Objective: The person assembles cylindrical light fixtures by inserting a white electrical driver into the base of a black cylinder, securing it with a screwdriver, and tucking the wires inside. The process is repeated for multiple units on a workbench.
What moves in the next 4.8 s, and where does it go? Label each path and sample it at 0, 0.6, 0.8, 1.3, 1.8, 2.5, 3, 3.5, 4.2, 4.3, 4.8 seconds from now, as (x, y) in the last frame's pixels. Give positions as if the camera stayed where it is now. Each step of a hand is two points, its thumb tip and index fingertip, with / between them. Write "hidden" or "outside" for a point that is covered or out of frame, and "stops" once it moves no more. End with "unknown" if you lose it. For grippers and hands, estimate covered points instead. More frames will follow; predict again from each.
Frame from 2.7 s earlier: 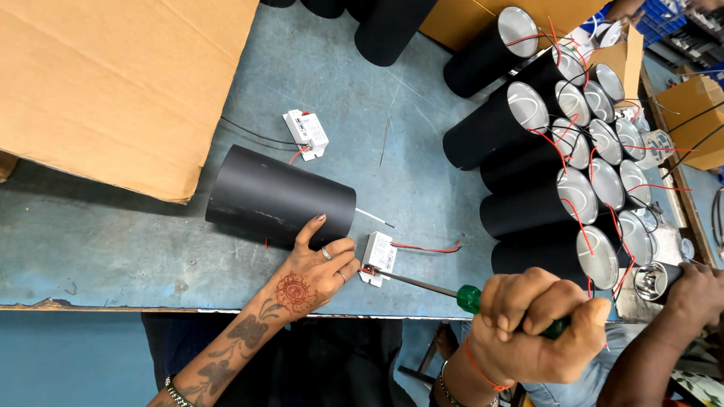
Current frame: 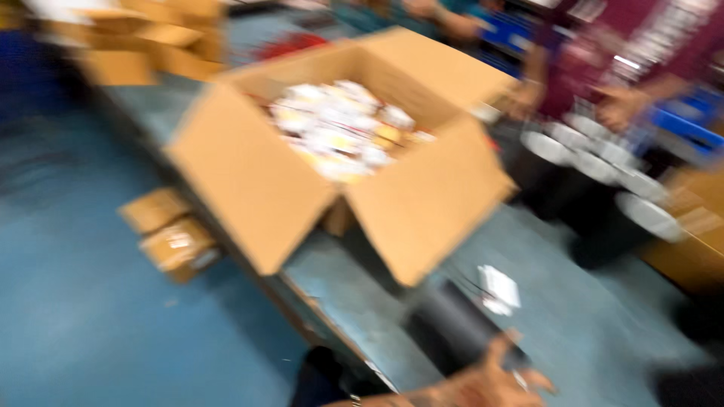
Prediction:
black cylindrical housing: (464, 336) (445, 326) (444, 327) (444, 328) (444, 329) (444, 330) (445, 330) (445, 331) (445, 332) (445, 333) (439, 334)
white driver with wires: hidden outside outside outside outside outside outside outside outside outside (517, 403)
left hand: (521, 406)/outside (500, 401)/(502, 398) (492, 404)/(488, 402) (494, 406)/(494, 404) (494, 403)/(500, 402) outside/(497, 405) outside outside stops
right hand: (489, 378)/(492, 380) outside/(525, 403) outside/(535, 406) outside outside outside outside outside outside outside outside

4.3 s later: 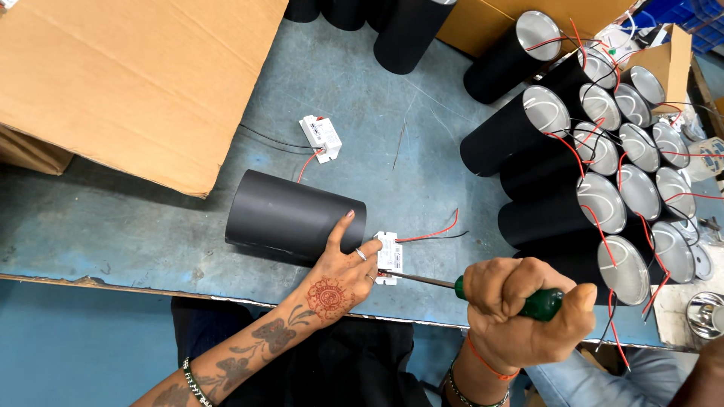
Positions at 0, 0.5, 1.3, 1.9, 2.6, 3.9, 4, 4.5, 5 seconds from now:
green-handled screwdriver: (464, 287) (449, 283) (492, 235) (432, 193) stops
black cylindrical housing: (295, 218) (288, 222) (292, 213) (304, 216) (349, 239) (368, 232) (369, 232) (366, 230) (391, 227)
white driver with wires: (388, 258) (382, 255) (378, 263) (373, 258) (395, 223) (362, 241) (361, 237) (370, 253) (379, 216)
yellow adhesive backing paper: hidden hidden hidden hidden hidden (386, 235) (384, 236) (415, 256) (573, 363)
left hand: (365, 272)/(363, 273) (367, 275)/(364, 273) (371, 274)/(367, 264) (354, 238)/(369, 220) (376, 275)/(344, 188) (367, 252)/(375, 187) (362, 245)/(372, 189) (376, 266)/(391, 201) (386, 248)/(383, 186)
right hand: (598, 295)/(516, 315) (560, 296)/(497, 316) (534, 255)/(539, 238) (376, 269)/(370, 250) (394, 241)/(416, 246) (382, 247)/(393, 244) (382, 255)/(389, 247) (414, 250)/(424, 243) (577, 378)/(571, 370)

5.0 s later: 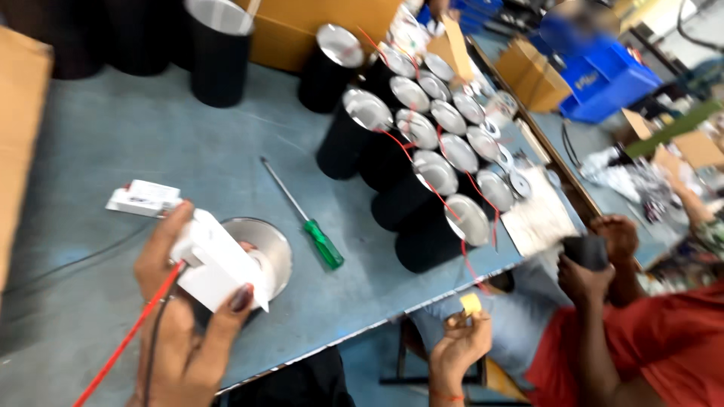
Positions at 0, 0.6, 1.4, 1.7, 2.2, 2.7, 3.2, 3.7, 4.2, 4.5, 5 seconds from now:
black cylindrical housing: (238, 271) (243, 266) (251, 268) (239, 269) (250, 272) (239, 274) (245, 277) (245, 276) (239, 283) (263, 203) (111, 99)
white driver with wires: (221, 266) (257, 262) (314, 262) (268, 255) (248, 264) (235, 263) (246, 268) (248, 270) (234, 275) (262, 189) (83, 62)
left hand: (241, 293)/(213, 236) (288, 295)/(256, 211) (282, 296)/(223, 203) (242, 294)/(187, 220) (223, 295)/(182, 241) (178, 285)/(154, 255) (186, 283)/(177, 263) (187, 292)/(186, 279) (189, 294)/(187, 282) (192, 291)/(193, 279) (200, 286)/(199, 276)
right hand: (478, 313)/(471, 309) (379, 312)/(381, 308) (318, 289)/(324, 236) (272, 282)/(275, 235) (254, 289)/(274, 262) (250, 294)/(282, 267) (261, 286)/(265, 270) (260, 278)/(250, 267) (248, 356)/(227, 309) (264, 248)/(283, 224) (66, 114)/(83, 87)

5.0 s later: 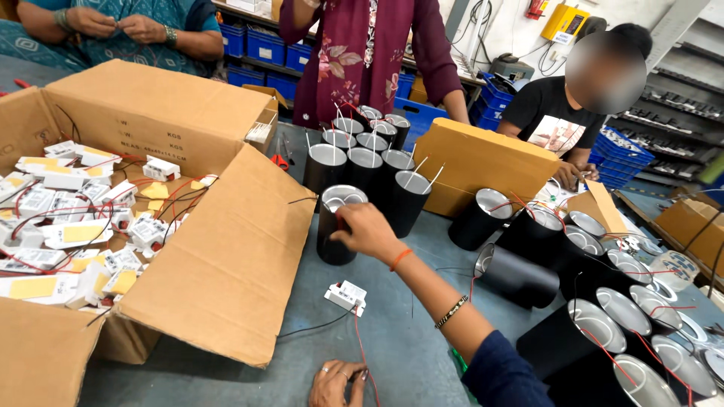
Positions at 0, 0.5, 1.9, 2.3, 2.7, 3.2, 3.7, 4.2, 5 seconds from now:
black cylindrical housing: (403, 203) (403, 207) (284, 399) (316, 392) (300, 399) (312, 398) (319, 399) (345, 388) (346, 370)
white driver with wires: (346, 296) (346, 296) (377, 354) (385, 355) (405, 377) (421, 391) (425, 392) (427, 398) (428, 389)
left hand: (361, 377)/(362, 367) (359, 376)/(359, 370) outside/(294, 325) outside/(351, 335) (373, 391)/(367, 391) (385, 399)/(391, 383) (406, 394)/(410, 379) (421, 404)/(425, 391) outside/(430, 401)
right hand: (332, 238)/(344, 223) (402, 216)/(404, 205) (413, 360)/(377, 354) (391, 380)/(389, 334) (410, 403)/(402, 360) (422, 395)/(418, 381) (427, 387)/(426, 383) (447, 399)/(448, 391) (458, 406)/(458, 396)

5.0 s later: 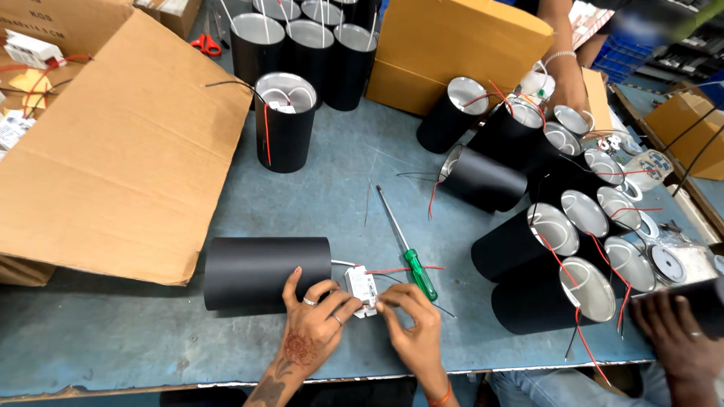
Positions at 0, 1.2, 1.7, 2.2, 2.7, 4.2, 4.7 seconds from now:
green-handled screwdriver: (408, 249) (540, 330) (456, 333) (446, 327) (501, 343) (459, 323) (448, 316)
black cylindrical housing: (268, 275) (273, 276) (272, 279) (275, 275) (281, 279) stops
white driver with wires: (362, 291) (366, 291) (366, 293) (377, 308) stops
right hand: (386, 306)/(387, 296) (614, 291)/(614, 289) (379, 303)/(391, 266) (386, 325)/(376, 288) (497, 331)/(471, 305) (524, 311)/(501, 317) (495, 299)/(481, 311)

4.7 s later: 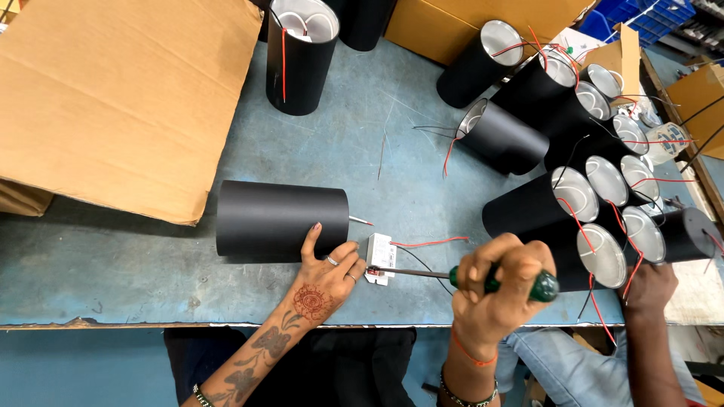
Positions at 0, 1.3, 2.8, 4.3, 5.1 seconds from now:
green-handled screwdriver: (459, 276) (448, 265) (428, 227) (451, 285) (462, 295)
left hand: (353, 268)/(359, 262) (360, 266)/(365, 257) (340, 264)/(360, 246) (386, 262)/(389, 254) (351, 265)/(367, 259)
right hand: (533, 265)/(505, 275) (503, 237)/(493, 262) (378, 214)/(374, 207) (403, 265)/(400, 254) (394, 275)/(401, 233)

